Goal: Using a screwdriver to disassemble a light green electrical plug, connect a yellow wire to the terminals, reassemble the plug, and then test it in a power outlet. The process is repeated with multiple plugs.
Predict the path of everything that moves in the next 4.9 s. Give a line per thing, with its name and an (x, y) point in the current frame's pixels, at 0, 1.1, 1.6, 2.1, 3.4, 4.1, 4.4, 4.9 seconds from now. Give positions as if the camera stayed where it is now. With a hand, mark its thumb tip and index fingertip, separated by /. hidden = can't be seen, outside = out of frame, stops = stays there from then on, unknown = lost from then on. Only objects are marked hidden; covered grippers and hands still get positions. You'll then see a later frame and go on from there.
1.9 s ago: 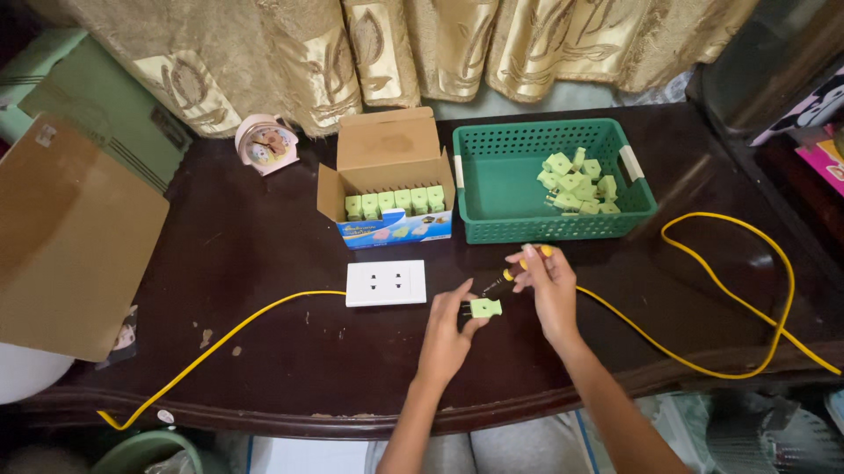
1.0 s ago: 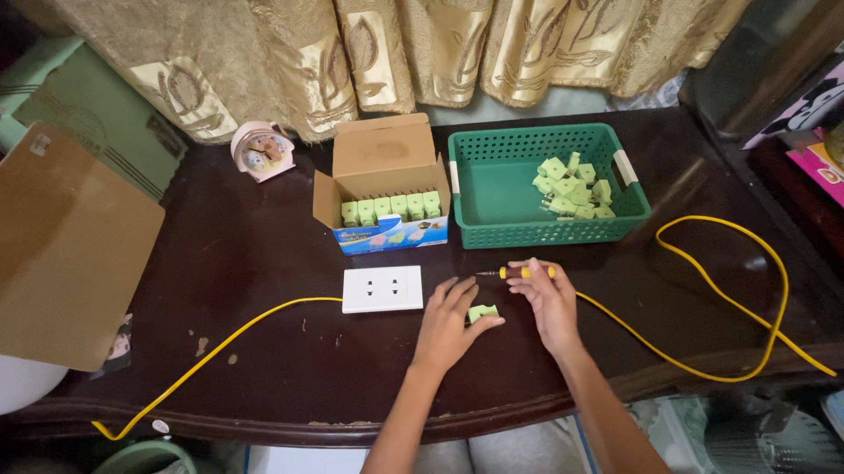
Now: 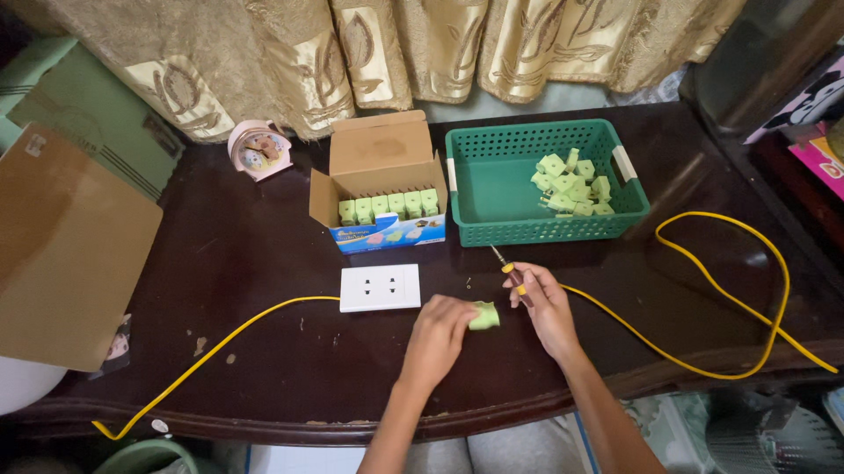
yellow and dark red screwdriver: (512, 274) (503, 285) (499, 297) stops
left hand: (479, 314)/(481, 313) (459, 302)/(456, 307) (459, 288)/(459, 283) (464, 293)/(459, 279) (461, 300)/(461, 291) (463, 304)/(461, 294) stops
right hand: (527, 273)/(514, 264) (500, 292)/(495, 277) (488, 301)/(486, 287) (488, 301)/(486, 286) (481, 305)/(485, 291) (481, 307)/(489, 291) (488, 305)/(489, 291) (489, 306)/(491, 295)

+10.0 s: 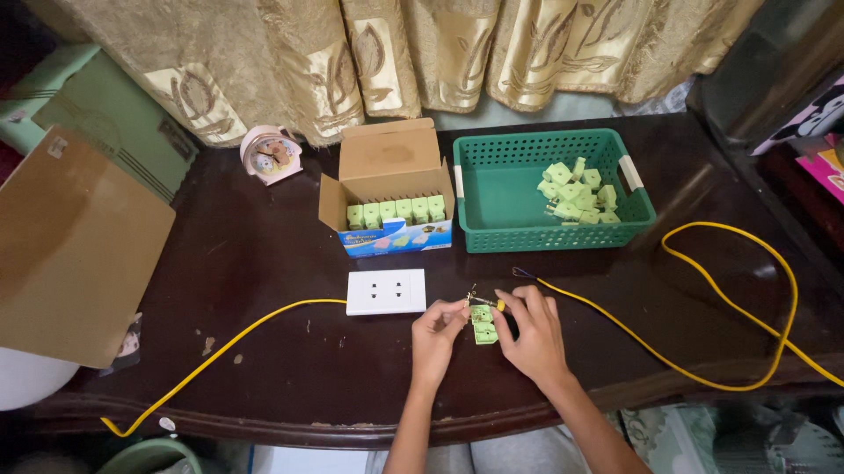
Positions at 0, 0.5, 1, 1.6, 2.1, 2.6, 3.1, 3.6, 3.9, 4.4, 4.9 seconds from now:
small metal plug prong: hidden hidden hidden (469, 317) (469, 304) (469, 291) (471, 293) (470, 297) stops
left hand: (469, 313)/(469, 301) (469, 315)/(470, 302) (472, 313)/(473, 302) (452, 305)/(456, 310) (465, 316)/(464, 319) (460, 296)/(464, 297) (467, 300)/(467, 293) (467, 307)/(468, 305) stops

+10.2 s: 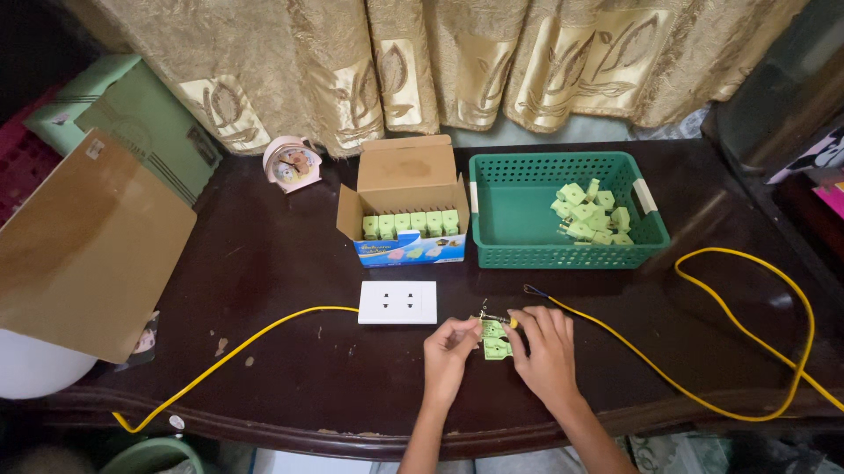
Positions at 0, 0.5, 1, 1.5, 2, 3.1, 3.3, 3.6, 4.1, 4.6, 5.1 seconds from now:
yellow and dark red screwdriver: (514, 323) (514, 326) (515, 324) (514, 324) (514, 328) (516, 325) (516, 328) (528, 324) (584, 285) (593, 288) (593, 288)
yellow wire with stripped end: (794, 392) (794, 392) (794, 392) (794, 392) (794, 392) (794, 392) (794, 392) (794, 392) (794, 392) (794, 392) (790, 374)
right hand: (505, 328)/(510, 313) (509, 328)/(512, 322) (507, 328)/(510, 307) (506, 329)/(509, 313) (506, 328)/(511, 321) (506, 327)/(512, 319) (506, 329)/(515, 326) (516, 327)/(530, 321) (570, 289)/(578, 278) (556, 305)/(568, 297) (535, 313)/(532, 313)

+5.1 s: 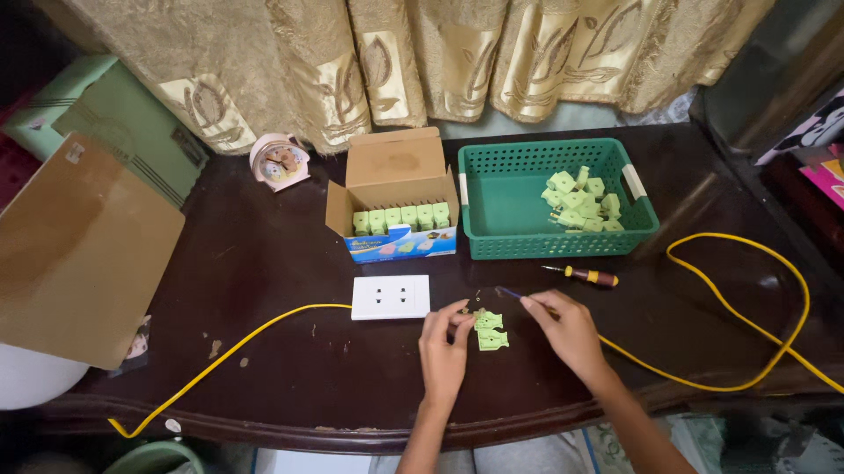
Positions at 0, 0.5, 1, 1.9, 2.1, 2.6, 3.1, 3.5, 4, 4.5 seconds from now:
yellow wire with stripped end: (775, 353) (772, 349) (770, 349) (767, 353) (768, 354) (769, 354) (768, 356) (768, 355) (764, 367) (765, 370)
left hand: (469, 319)/(468, 303) (469, 319)/(469, 301) (466, 319)/(469, 314) (469, 319)/(460, 319) (458, 319)/(458, 318) (446, 309)/(455, 313) (464, 311)/(475, 308) (454, 305)/(466, 303) (464, 312)/(473, 317) (470, 315)/(471, 325)
right hand: (526, 302)/(524, 302) (503, 313)/(506, 318) (505, 311)/(510, 315) (507, 314)/(511, 315) (506, 314)/(510, 315) (507, 316)/(508, 317) (505, 320)/(506, 321) (504, 321)/(505, 321) (508, 325)/(514, 328) (509, 326)/(518, 330)

